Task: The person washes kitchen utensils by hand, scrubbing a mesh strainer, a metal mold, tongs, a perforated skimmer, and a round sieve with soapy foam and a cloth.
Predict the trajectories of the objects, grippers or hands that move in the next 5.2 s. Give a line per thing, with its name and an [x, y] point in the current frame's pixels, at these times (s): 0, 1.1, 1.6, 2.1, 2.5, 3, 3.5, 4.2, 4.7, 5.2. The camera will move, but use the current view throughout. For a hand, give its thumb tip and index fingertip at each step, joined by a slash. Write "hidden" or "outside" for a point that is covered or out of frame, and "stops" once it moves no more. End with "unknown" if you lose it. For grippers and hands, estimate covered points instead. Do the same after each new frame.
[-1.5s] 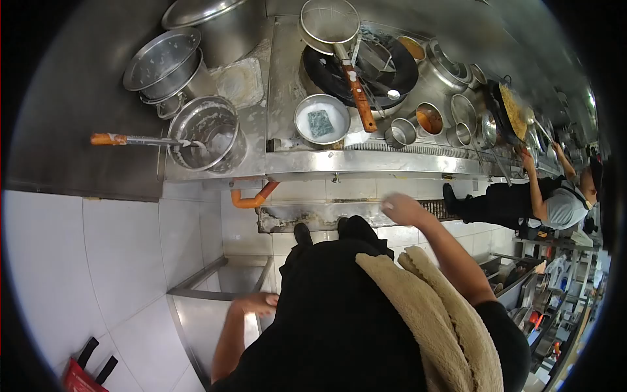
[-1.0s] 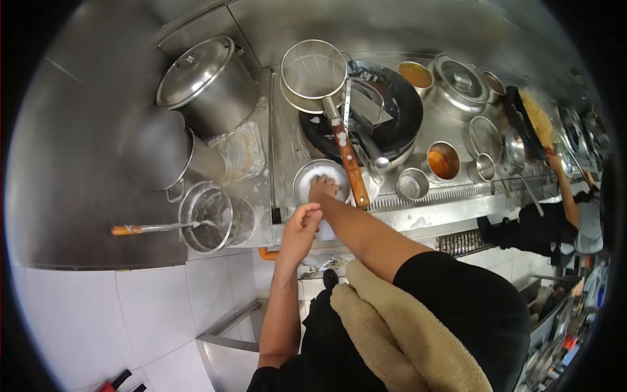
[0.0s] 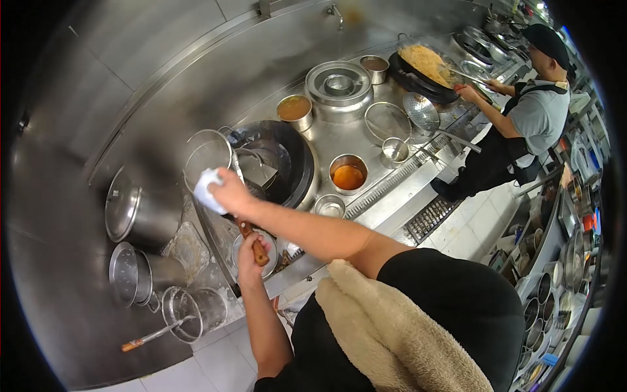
mesh strainer with wooden handle: [210, 165] [163, 171] [136, 173] [146, 204] [156, 184] [155, 184] [167, 201] [217, 272] [224, 270] [211, 276]
blue scouring cloth: [209, 190] [182, 206] [193, 241] [201, 259] [187, 215] [154, 224] [131, 179] [252, 250] [191, 251] [204, 250]
left hand: [257, 230]/[259, 230] [249, 273]/[244, 275] [210, 275]/[227, 273] [173, 226]/[177, 229] [170, 232]/[168, 233] [171, 237]/[171, 237] [185, 257]/[182, 256] [228, 305]/[225, 304] [234, 291]/[231, 292] [234, 301]/[232, 299]
right hand: [210, 186]/[212, 175] [177, 206]/[184, 202] [181, 233]/[179, 241] [191, 259]/[191, 260] [177, 225]/[184, 200] [164, 223]/[152, 213] [141, 181]/[133, 179] [254, 250]/[253, 246] [191, 255]/[190, 245] [211, 252]/[206, 248]

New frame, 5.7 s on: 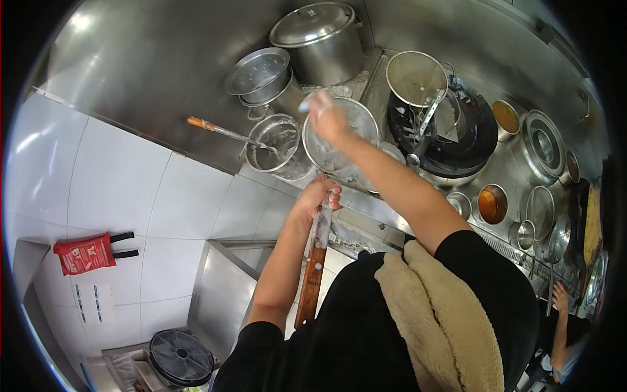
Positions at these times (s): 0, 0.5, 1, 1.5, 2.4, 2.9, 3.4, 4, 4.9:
mesh strainer with wooden handle: [335, 152] [323, 134] [324, 146] [299, 137] [311, 138] [291, 132] [306, 132] [322, 142] [289, 126]
blue scouring cloth: [307, 104] [301, 168] [318, 94] [331, 131] [326, 115] [366, 135] [324, 95] [330, 81] [333, 92]
left hand: [335, 184]/[332, 175] [321, 183]/[319, 184] [318, 191]/[315, 186] [300, 184]/[298, 178] [312, 189]/[312, 187] [299, 166]/[295, 164] [324, 174]/[322, 174] [333, 195]/[324, 205] [291, 151]/[308, 178]
right hand: [314, 111]/[309, 103] [316, 170]/[306, 170] [328, 100]/[319, 94] [336, 138]/[330, 134] [328, 124]/[324, 116] [373, 126]/[372, 120] [326, 101]/[322, 88] [328, 76]/[329, 80] [332, 102]/[331, 89]

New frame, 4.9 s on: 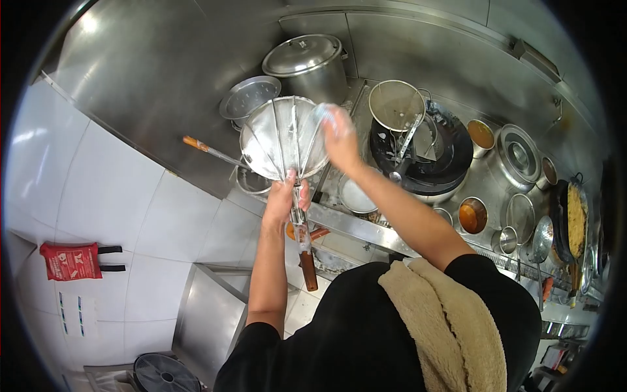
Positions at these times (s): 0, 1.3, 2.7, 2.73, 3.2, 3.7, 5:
mesh strainer with wooden handle: [286, 144] [273, 146] [293, 153] [291, 152] [286, 160] [297, 161] [255, 140]
blue scouring cloth: [325, 115] [302, 142] [288, 96] [285, 99] [267, 116] [269, 112] [277, 142]
left hand: [288, 166]/[302, 192] [309, 187]/[304, 193] [320, 199]/[321, 179] [319, 196]/[320, 177] [319, 190]/[318, 170] [327, 201]/[328, 183] [266, 156]/[288, 153]
right hand: [324, 124]/[324, 112] [304, 142]/[301, 131] [286, 106]/[285, 99] [284, 108]/[283, 100] [271, 123]/[266, 112] [274, 119]/[264, 106] [290, 159]/[282, 149]

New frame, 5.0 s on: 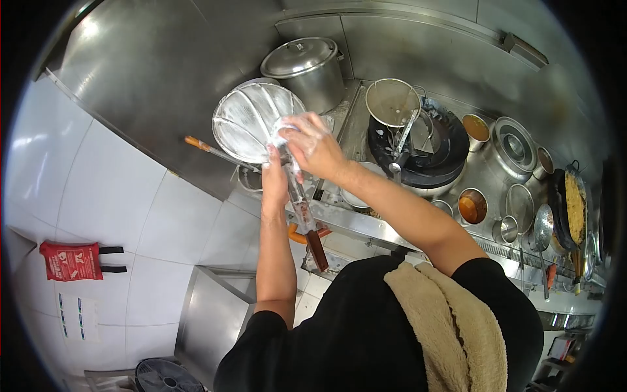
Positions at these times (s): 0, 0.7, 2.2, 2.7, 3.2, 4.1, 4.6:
mesh strainer with wooden handle: [261, 127] [214, 131] [223, 109] [235, 103] stops
blue scouring cloth: [280, 131] [282, 155] [376, 199] [378, 191] [365, 185] stops
left hand: [270, 146]/[291, 144] [212, 148]/[241, 151] [230, 128]/[234, 131] [259, 145]/[255, 145] [346, 159]/[341, 151] [356, 180]/[353, 176] [364, 202]/[360, 192]
right hand: [293, 147]/[286, 138] [273, 171]/[277, 160] [370, 207]/[376, 198] [371, 198]/[379, 188] [361, 196]/[366, 183] [407, 216]/[406, 211] [444, 220]/[443, 234]

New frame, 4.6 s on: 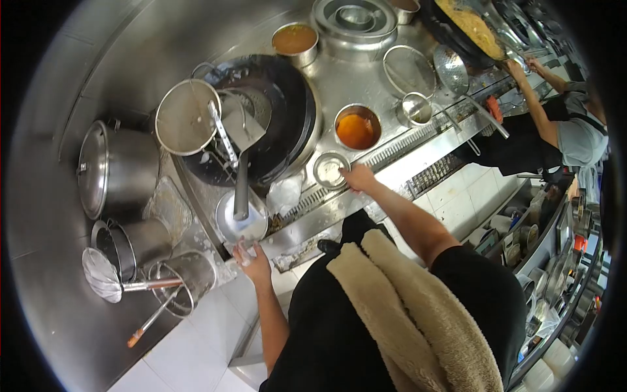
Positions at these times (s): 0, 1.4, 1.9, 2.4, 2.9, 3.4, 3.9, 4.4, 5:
small steel cup: [331, 171] [347, 15] [318, 7] [203, 121] [189, 190] [177, 183] [355, 1] [347, 11] [225, 85]
left hand: [255, 244]/[243, 239] [253, 251]/[240, 244] [223, 238]/[211, 233] [186, 204]/[191, 194] [213, 202]/[217, 196] [236, 203]/[235, 202] [253, 220]/[238, 212] [239, 215]/[229, 209] [220, 221]/[212, 216]
right hand: [340, 171]/[351, 181] [354, 18]/[360, 14] [326, 9]/[324, 12] [210, 126]/[214, 123] [200, 184]/[173, 164] [192, 175]/[153, 170] [363, 9]/outside [352, 14]/[351, 14] [237, 89]/[238, 88]

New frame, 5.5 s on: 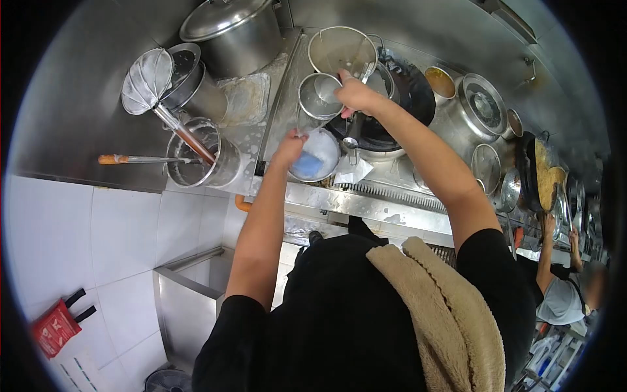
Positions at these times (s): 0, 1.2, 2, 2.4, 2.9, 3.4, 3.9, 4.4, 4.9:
blue scouring cloth: [307, 164] [311, 147] [290, 140] [291, 133] [292, 123] [419, 80] [447, 106] [421, 77] [398, 57]
small steel cup: [320, 96] [411, 195] [399, 171] [399, 171] [399, 171] [399, 171] [399, 171] [399, 171] hidden
long narrow metal mold with wire handle: [367, 73] [367, 73] [367, 73] [367, 73] [367, 73] [375, 81] [388, 87] [388, 101] [370, 92]
left hand: [308, 138]/[300, 132] [313, 157]/[311, 134] [281, 135]/[295, 136] [302, 154]/[300, 152] [279, 134]/[288, 131] [384, 95]/[376, 94] [401, 77]/[394, 86] [394, 70]/[382, 87] [367, 68]/[356, 89]
right hand: [335, 93]/[339, 74] [419, 201]/[420, 200] [295, 159]/[299, 126] [309, 156]/[307, 145] [292, 120]/[286, 124] [417, 76]/[416, 78] [447, 106]/[451, 107] [416, 84]/[420, 73] [399, 64]/[399, 55]

